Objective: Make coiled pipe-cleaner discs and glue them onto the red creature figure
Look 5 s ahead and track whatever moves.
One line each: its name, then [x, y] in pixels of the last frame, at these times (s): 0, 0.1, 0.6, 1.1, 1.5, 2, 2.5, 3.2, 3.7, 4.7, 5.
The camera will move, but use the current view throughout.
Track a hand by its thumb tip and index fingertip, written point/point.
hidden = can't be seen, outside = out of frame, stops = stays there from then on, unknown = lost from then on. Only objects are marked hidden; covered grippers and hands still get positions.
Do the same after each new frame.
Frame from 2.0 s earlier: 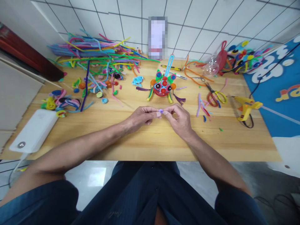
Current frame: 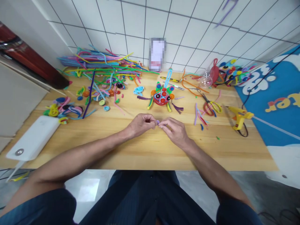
left hand: [160, 124]/[155, 127] [158, 126]/[155, 129] [162, 125]/[159, 126] [158, 129]/[157, 131] [161, 124]/[159, 126] [161, 124]/[161, 125] [155, 129]/[154, 132] [159, 123]/[157, 126] [160, 125]/[159, 128] [160, 126]/[160, 126] [162, 124]/[158, 127]

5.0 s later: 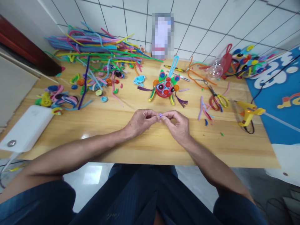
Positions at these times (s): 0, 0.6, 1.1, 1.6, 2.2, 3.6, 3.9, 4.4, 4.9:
left hand: [164, 118]/[160, 121] [158, 122]/[157, 125] [162, 117]/[160, 120] [164, 119]/[162, 121] [164, 118]/[161, 122] [162, 118]/[161, 120] stops
right hand: [162, 116]/[162, 117] [162, 122]/[156, 122] [162, 118]/[161, 118] [163, 119]/[161, 119] [162, 120]/[160, 120] [162, 119]/[162, 118] [162, 118]/[162, 116] stops

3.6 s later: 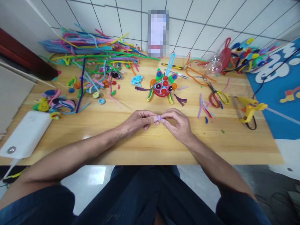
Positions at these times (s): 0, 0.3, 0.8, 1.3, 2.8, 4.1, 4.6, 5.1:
red pipe-cleaner creature figure: [163, 88] [163, 88] [163, 88] [163, 88] [163, 88] [164, 88] [164, 87] [162, 68]
yellow hot glue gun: [252, 106] [252, 106] [252, 106] [252, 106] [252, 106] [253, 107] [262, 98] [274, 86]
left hand: [160, 118]/[160, 120] [160, 118]/[160, 119] [160, 119]/[160, 121] [158, 119]/[158, 116] [154, 112]/[152, 115] [161, 100]/[161, 75] [160, 96]/[165, 78] [164, 70]/[158, 61]
right hand: [161, 119]/[160, 119] [161, 118]/[160, 116] [158, 119]/[160, 116] [158, 119]/[159, 117] [165, 118]/[162, 117] [237, 112]/[243, 114] unknown

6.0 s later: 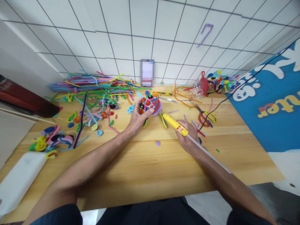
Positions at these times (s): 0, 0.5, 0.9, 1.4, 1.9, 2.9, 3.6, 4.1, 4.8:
yellow hot glue gun: [177, 126] [177, 125] [178, 125] [177, 125] [177, 125] [176, 125] [240, 117] [227, 122] [227, 122]
right hand: [177, 129]/[175, 122] [176, 129]/[175, 124] [177, 130]/[176, 125] [176, 130]/[175, 124] [176, 130]/[175, 125] [176, 130]/[174, 126] [233, 119]/[233, 119] unknown

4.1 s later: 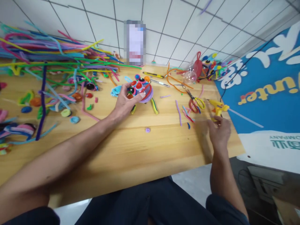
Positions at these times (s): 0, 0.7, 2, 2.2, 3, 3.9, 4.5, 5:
light purple pipe-cleaner coil: [148, 130] [150, 129] [153, 117] [155, 108] [151, 102] stops
left hand: [144, 94]/[136, 83] [147, 97]/[137, 84] [147, 97]/[137, 84] [147, 97]/[137, 85] [148, 100]/[138, 84] [149, 103]/[137, 81] stops

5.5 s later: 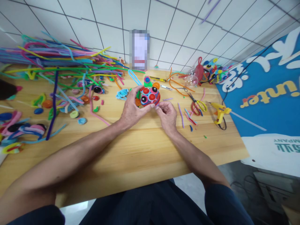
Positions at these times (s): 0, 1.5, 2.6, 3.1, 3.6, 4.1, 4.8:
red pipe-cleaner creature figure: [149, 96] [148, 95] [148, 95] [149, 97] [153, 99] [151, 99] [152, 90]
left hand: [154, 105]/[145, 88] [153, 103]/[144, 88] [154, 103]/[145, 88] [155, 105]/[147, 89] [156, 112]/[154, 87] [152, 110]/[152, 79] [150, 104]/[148, 78]
right hand: [156, 106]/[159, 106] [158, 108]/[157, 108] [156, 108]/[157, 108] [156, 108]/[156, 109] [166, 95]/[167, 94] [159, 63]/[162, 66] [152, 66]/[158, 69]

